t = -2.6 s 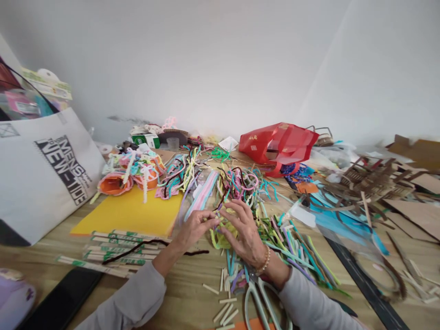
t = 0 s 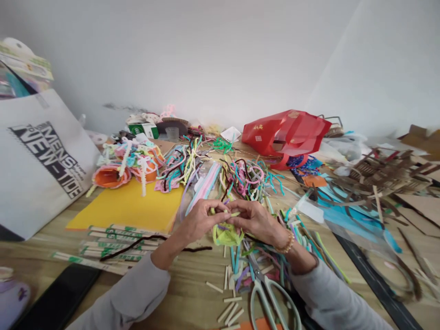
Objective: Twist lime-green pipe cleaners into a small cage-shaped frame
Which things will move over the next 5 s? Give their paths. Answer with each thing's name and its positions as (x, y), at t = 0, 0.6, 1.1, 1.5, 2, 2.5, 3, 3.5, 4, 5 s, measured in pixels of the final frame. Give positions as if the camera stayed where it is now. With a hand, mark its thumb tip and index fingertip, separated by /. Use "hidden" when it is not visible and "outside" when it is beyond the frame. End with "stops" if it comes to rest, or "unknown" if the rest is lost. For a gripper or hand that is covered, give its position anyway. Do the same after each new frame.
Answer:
lime-green pipe cleaner frame: (227, 230) (228, 221) (231, 221) (230, 223) (227, 227) (227, 228) (226, 229) (226, 229) (226, 230) (225, 234)
left hand: (229, 215)/(229, 217) (219, 201)/(225, 200) (222, 206)/(223, 211) (222, 206)/(226, 206) (228, 212)/(226, 211) (229, 212)/(228, 212) (232, 214)/(229, 216) (232, 215)/(229, 218) (231, 214)/(228, 219) (225, 210)/(223, 225)
right hand: (226, 221)/(221, 215) (233, 207)/(234, 212) (237, 206)/(235, 209) (236, 206)/(233, 206) (232, 211)/(228, 212) (232, 211)/(230, 210) (231, 211)/(228, 212) (231, 211)/(228, 211) (229, 211)/(229, 211) (231, 215)/(226, 217)

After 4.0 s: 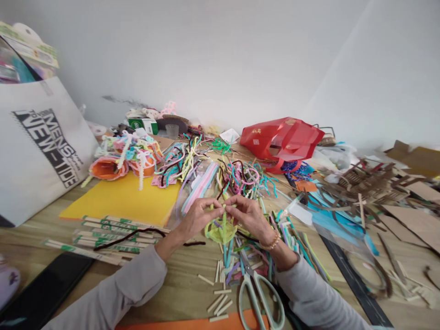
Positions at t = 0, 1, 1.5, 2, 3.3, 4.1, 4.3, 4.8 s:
right hand: (225, 208)/(225, 209) (226, 213)/(222, 214) (223, 216)/(220, 218) (226, 215)/(221, 211) (230, 210)/(227, 215) (230, 206)/(226, 208) (231, 206)/(230, 213) (228, 212)/(232, 215)

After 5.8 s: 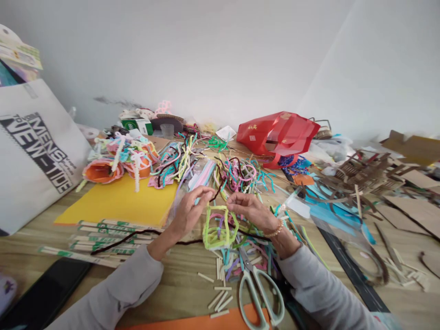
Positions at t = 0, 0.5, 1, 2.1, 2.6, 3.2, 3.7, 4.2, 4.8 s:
left hand: (211, 194)/(215, 197) (215, 199)/(218, 204) (220, 208)/(221, 215) (223, 211)/(223, 218) (224, 211)/(223, 218) (224, 213)/(224, 220) (224, 212)/(225, 220) (225, 211)/(227, 220) (224, 210)/(222, 221)

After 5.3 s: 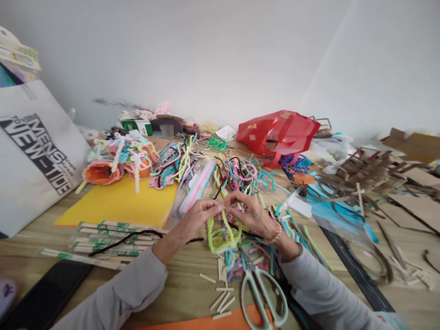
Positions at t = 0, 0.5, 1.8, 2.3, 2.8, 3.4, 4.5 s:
lime-green pipe cleaner frame: (223, 231) (222, 235) (222, 213) (219, 219) (218, 219) (218, 213) (217, 213)
left hand: (223, 206)/(222, 218) (225, 210)/(222, 219) (215, 201)/(218, 197) (221, 204)/(223, 209) (219, 202)/(222, 204) (214, 197)/(214, 199) (215, 198)/(214, 199)
right hand: (226, 209)/(225, 208) (226, 208)/(226, 213) (230, 202)/(229, 200) (223, 211)/(223, 204) (220, 212)/(219, 200) (223, 209)/(225, 201) (224, 207)/(224, 211)

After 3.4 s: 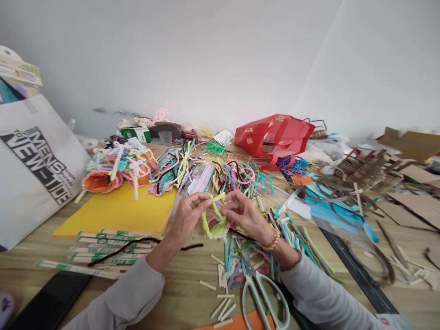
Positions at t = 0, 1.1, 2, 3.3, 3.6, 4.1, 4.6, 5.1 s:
lime-green pipe cleaner frame: (216, 218) (215, 218) (221, 227) (224, 221) (224, 218) (222, 225) (221, 229) (223, 230)
left hand: (212, 202)/(212, 204) (213, 203)/(212, 204) (218, 207)/(219, 212) (215, 201)/(212, 209) (224, 217)/(218, 222) (215, 202)/(217, 203) (217, 204)/(214, 216) (218, 206)/(217, 216)
right hand: (221, 213)/(223, 206) (222, 211)/(223, 216) (223, 215)/(219, 204) (231, 200)/(232, 203) (233, 198)/(233, 202) (232, 202)/(231, 205) stops

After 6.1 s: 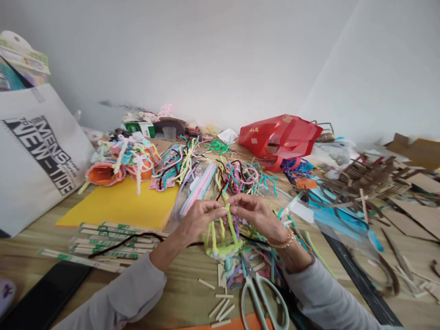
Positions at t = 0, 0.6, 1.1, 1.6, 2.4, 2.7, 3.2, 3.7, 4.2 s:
lime-green pipe cleaner frame: (223, 234) (223, 234) (223, 234) (223, 236) (225, 246) (227, 246) (230, 249) (219, 237) (232, 227)
left hand: (228, 211)/(226, 221) (230, 211)/(228, 221) (229, 211)/(228, 222) (228, 212)/(228, 222) (227, 218)/(224, 226) (228, 215)/(222, 228) (231, 223)/(226, 228) (224, 215)/(219, 222) (217, 207)/(220, 208)
right hand: (230, 210)/(227, 209) (230, 210)/(225, 210) (230, 210)/(225, 210) (231, 211)/(228, 211) (231, 215)/(224, 220) (230, 217)/(226, 218) (230, 219)/(226, 222) (229, 229)/(230, 223) (235, 210)/(229, 206)

